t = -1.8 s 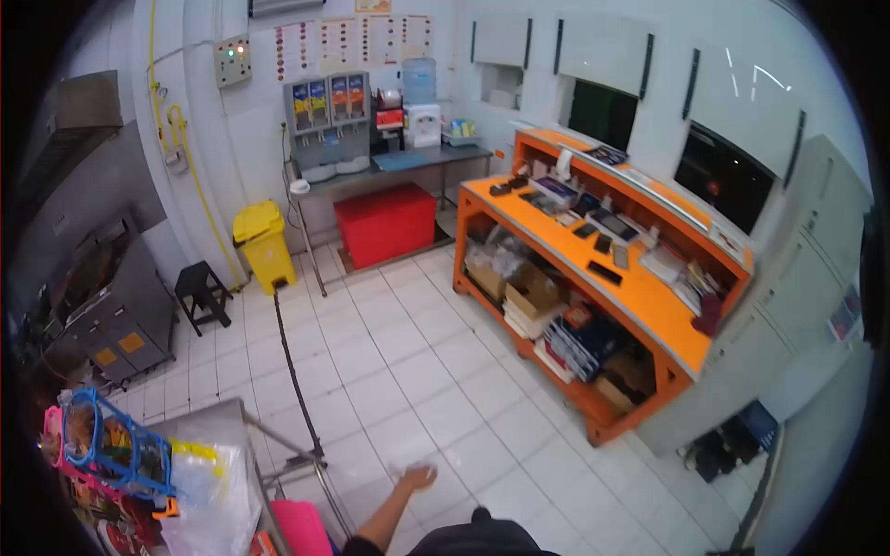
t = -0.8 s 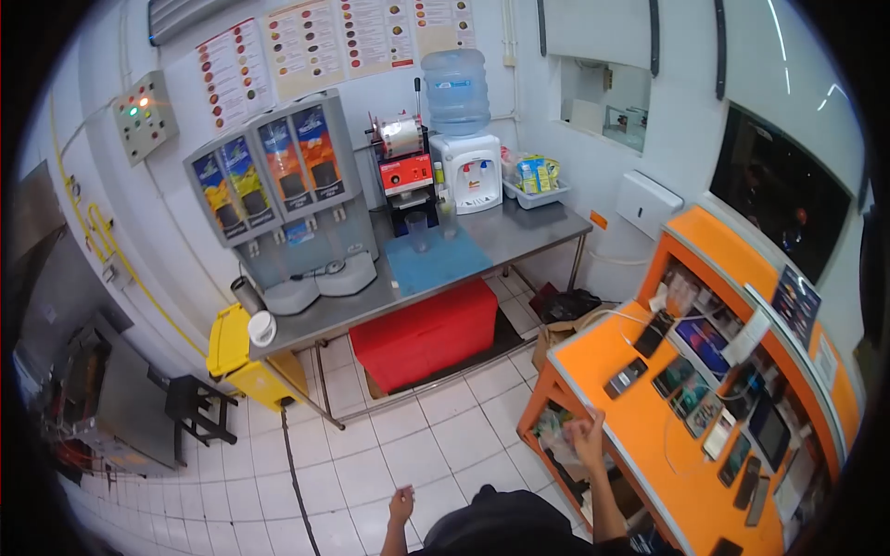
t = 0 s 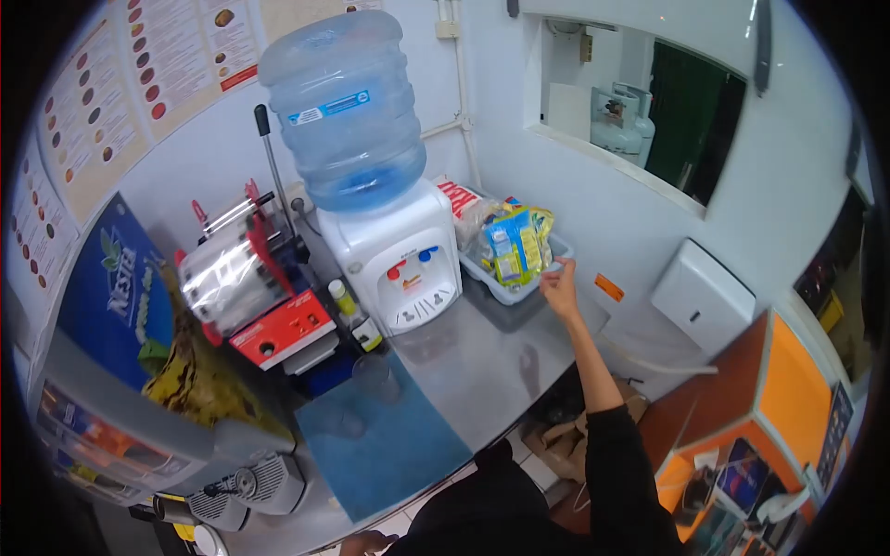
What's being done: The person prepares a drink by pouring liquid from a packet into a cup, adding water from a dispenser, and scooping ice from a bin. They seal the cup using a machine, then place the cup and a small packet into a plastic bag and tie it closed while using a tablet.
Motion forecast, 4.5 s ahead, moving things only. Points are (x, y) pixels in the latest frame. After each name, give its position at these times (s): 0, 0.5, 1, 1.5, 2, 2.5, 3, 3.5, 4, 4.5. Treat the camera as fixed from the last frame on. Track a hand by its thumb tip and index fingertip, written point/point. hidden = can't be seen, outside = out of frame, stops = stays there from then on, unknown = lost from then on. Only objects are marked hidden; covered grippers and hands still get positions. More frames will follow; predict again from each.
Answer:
green and blue drink packet: (513, 247) (524, 226) (475, 272) (427, 329) (411, 309) (411, 309) (411, 309) (411, 309) (411, 309) (413, 321)
clear plastic cup: hidden hidden hidden hidden hidden hidden hidden (485, 195) (503, 226) (482, 329)
clear plastic sleeve of cups: (477, 234) (477, 234) (477, 234) (482, 242) (485, 234) (493, 226) (491, 218) (486, 216) (489, 230) (489, 230)
left hand: (396, 531)/(387, 541) (443, 368)/(447, 371) (478, 312)/(464, 304) (447, 358)/(440, 359) (464, 307)/(443, 294) (501, 242)/(489, 231) (504, 238)/(489, 222) (508, 238)/(478, 228) (477, 271)/(459, 255) (411, 338)/(398, 339)
right hand: (537, 281)/(553, 260) (545, 223)/(554, 198) (507, 258)/(505, 227) (492, 233)/(476, 210) (493, 228)/(477, 204) (501, 221)/(483, 199) (500, 211)/(486, 197) (499, 201)/(487, 188) (522, 236)/(515, 222) (500, 353)/(495, 343)

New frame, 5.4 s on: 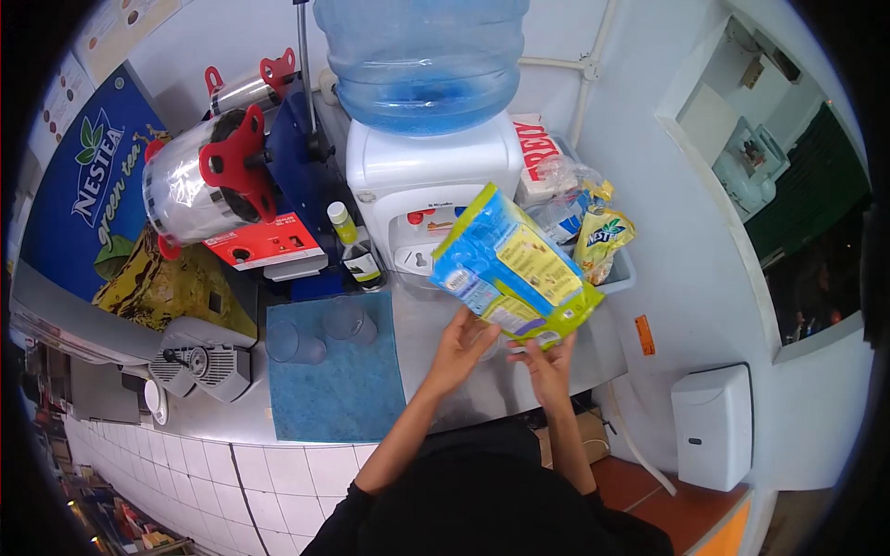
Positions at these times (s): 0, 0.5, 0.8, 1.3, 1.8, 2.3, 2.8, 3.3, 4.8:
green and blue drink packet: (515, 271) (514, 326) (508, 317) (501, 316) (499, 315) (499, 305) (494, 306) (495, 311) (505, 301)
left hand: (486, 325)/(478, 298) (455, 322)/(454, 302) (443, 322)/(443, 315) (443, 325)/(442, 321) (444, 327)/(441, 327) (437, 327)/(436, 326) (436, 326)/(435, 325) (436, 326)/(435, 325) (490, 354)/(464, 322)
right hand: (529, 345)/(557, 314) (574, 342)/(588, 307) (559, 334)/(573, 302) (537, 307)/(558, 280) (552, 292)/(572, 263) (565, 312)/(576, 283) (567, 305)/(577, 283) (524, 325)/(543, 298) (488, 335)/(496, 308)

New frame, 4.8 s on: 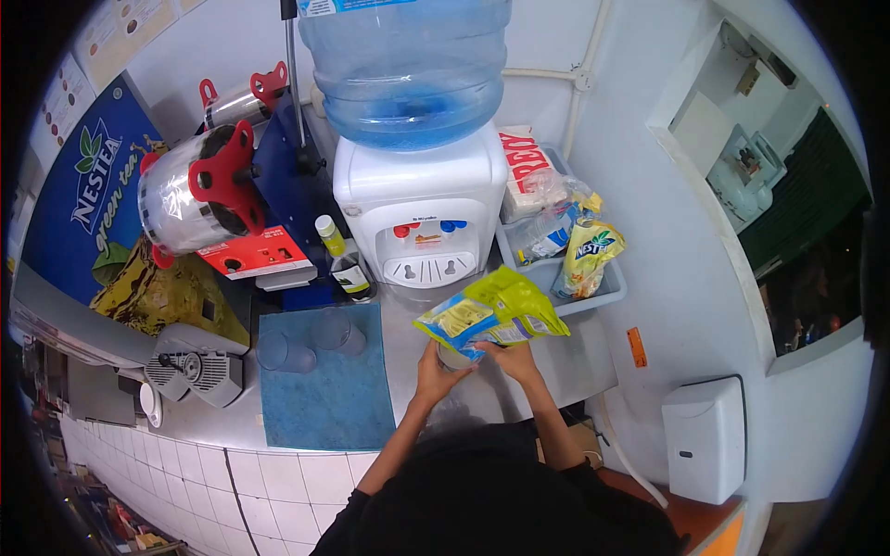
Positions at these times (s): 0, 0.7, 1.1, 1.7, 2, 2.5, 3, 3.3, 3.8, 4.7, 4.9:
green and blue drink packet: (491, 314) (522, 272) (535, 261) (582, 345) (582, 345) (592, 387) (599, 421) (594, 364) (558, 361) stops
clear plastic cup: (456, 353) (454, 341) (434, 349) (404, 265) (406, 267) (401, 261) stops
left hand: (475, 366)/(450, 334) (474, 358)/(441, 323) (455, 368)/(422, 332) (429, 273)/(387, 255) (431, 273)/(395, 253) (425, 266)/(391, 244) stops
right hand: (473, 348)/(482, 321) (508, 302)/(507, 292) (523, 277)/(518, 273) (492, 250)/(495, 235) (604, 366)/(620, 372) (598, 387)/(605, 398) (631, 401)/(651, 395) (556, 347)/(577, 331) (481, 305)/(485, 285) (426, 268)/(430, 234) (425, 271)/(426, 231)

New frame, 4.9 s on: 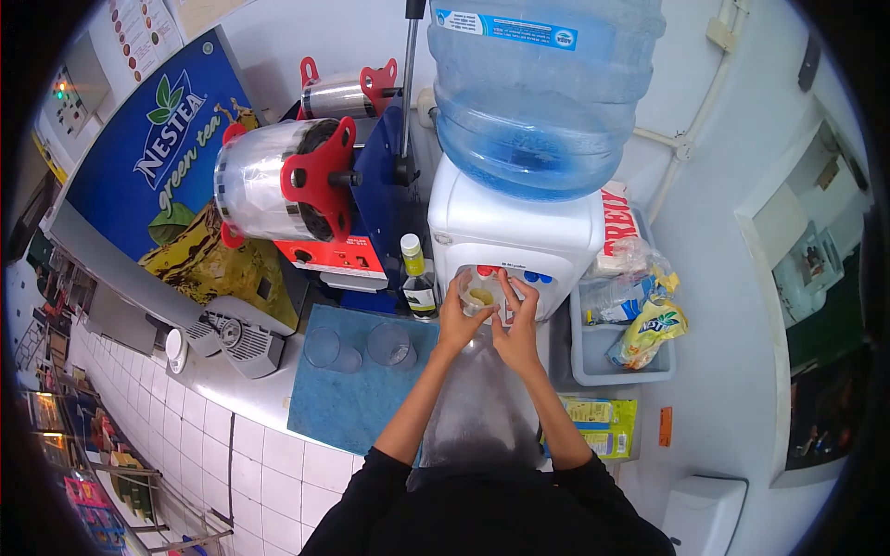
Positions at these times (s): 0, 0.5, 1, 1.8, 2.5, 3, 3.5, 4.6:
clear plastic cup: (478, 292) (479, 293) (507, 318) (518, 330) (518, 327) stops
left hand: (496, 308)/(467, 273) (496, 310)/(466, 275) (496, 349)/(472, 304) (449, 346)/(445, 322) stops
right hand: (499, 315)/(511, 277) (490, 322)/(505, 291) (494, 335)/(532, 298) (508, 350)/(544, 307) (510, 347)/(545, 303) stops

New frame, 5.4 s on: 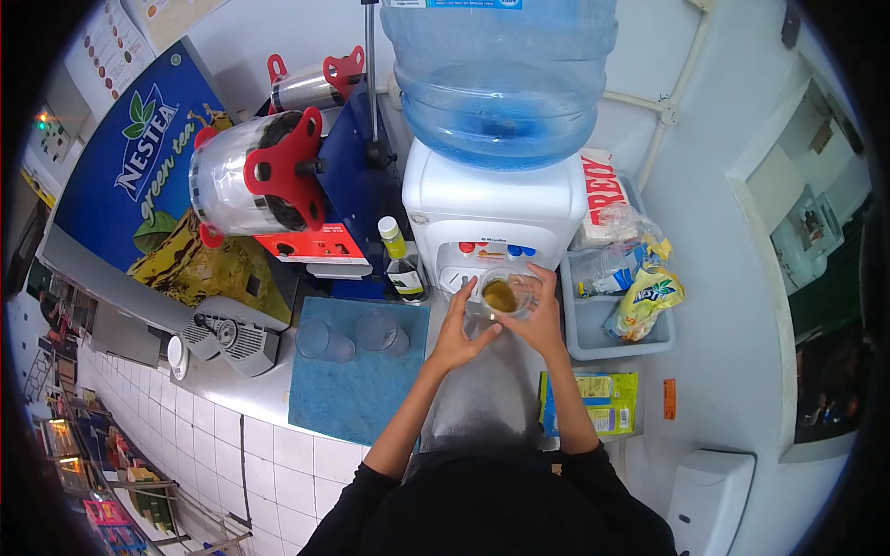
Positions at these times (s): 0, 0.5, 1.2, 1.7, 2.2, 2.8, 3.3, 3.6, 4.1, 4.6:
clear plastic cup: (506, 292) (501, 296) (501, 291) (506, 286) (508, 275) (509, 274) (508, 275) (508, 274) (506, 275) (445, 354)
right hand: (498, 315)/(530, 268) (497, 314)/(529, 266) (495, 312)/(525, 267) (499, 309)/(531, 266) (539, 293)/(538, 263) (534, 295)/(533, 263) (535, 296)/(531, 264) (536, 297)/(530, 264) (549, 300)/(554, 285) (523, 359)/(537, 345)

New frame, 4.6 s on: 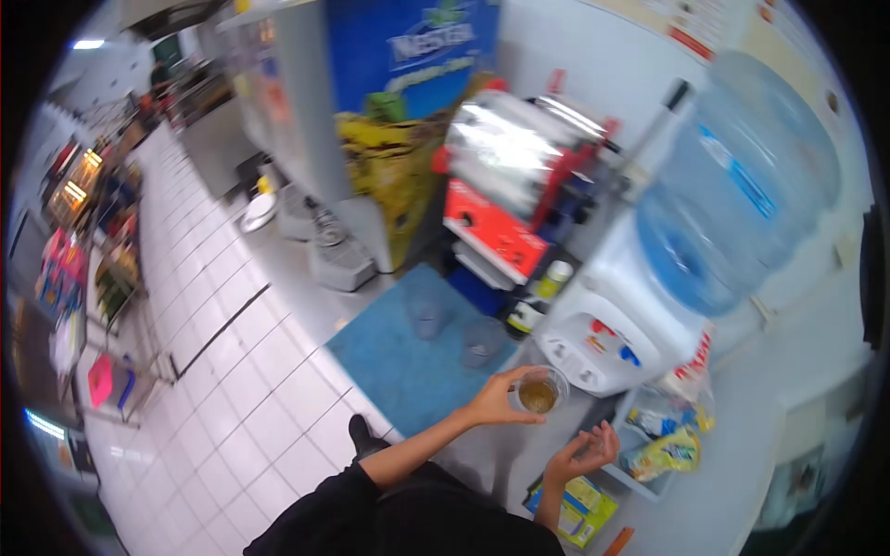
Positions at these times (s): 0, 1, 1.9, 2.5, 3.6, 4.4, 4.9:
clear plastic cup: (537, 393) (208, 336) (265, 341) (278, 338) (258, 345) stops
red cooler lid: hidden (374, 326) (411, 302) (419, 302) stops
teal ice scoop: hidden hidden hidden hidden (437, 361) (442, 348) (442, 331)
left hand: (539, 419)/(539, 367) (213, 340)/(206, 331) (271, 341)/(257, 336) (270, 333)/(260, 327) (255, 345)/(246, 342) (262, 344)/(247, 349) (264, 342)/(248, 342)
right hand: (584, 434)/(604, 430) (329, 307)/(328, 293) (357, 294)/(345, 283) (376, 313)/(366, 307) (441, 363)/(446, 355) (444, 360)/(451, 354) (442, 339)/(449, 339)

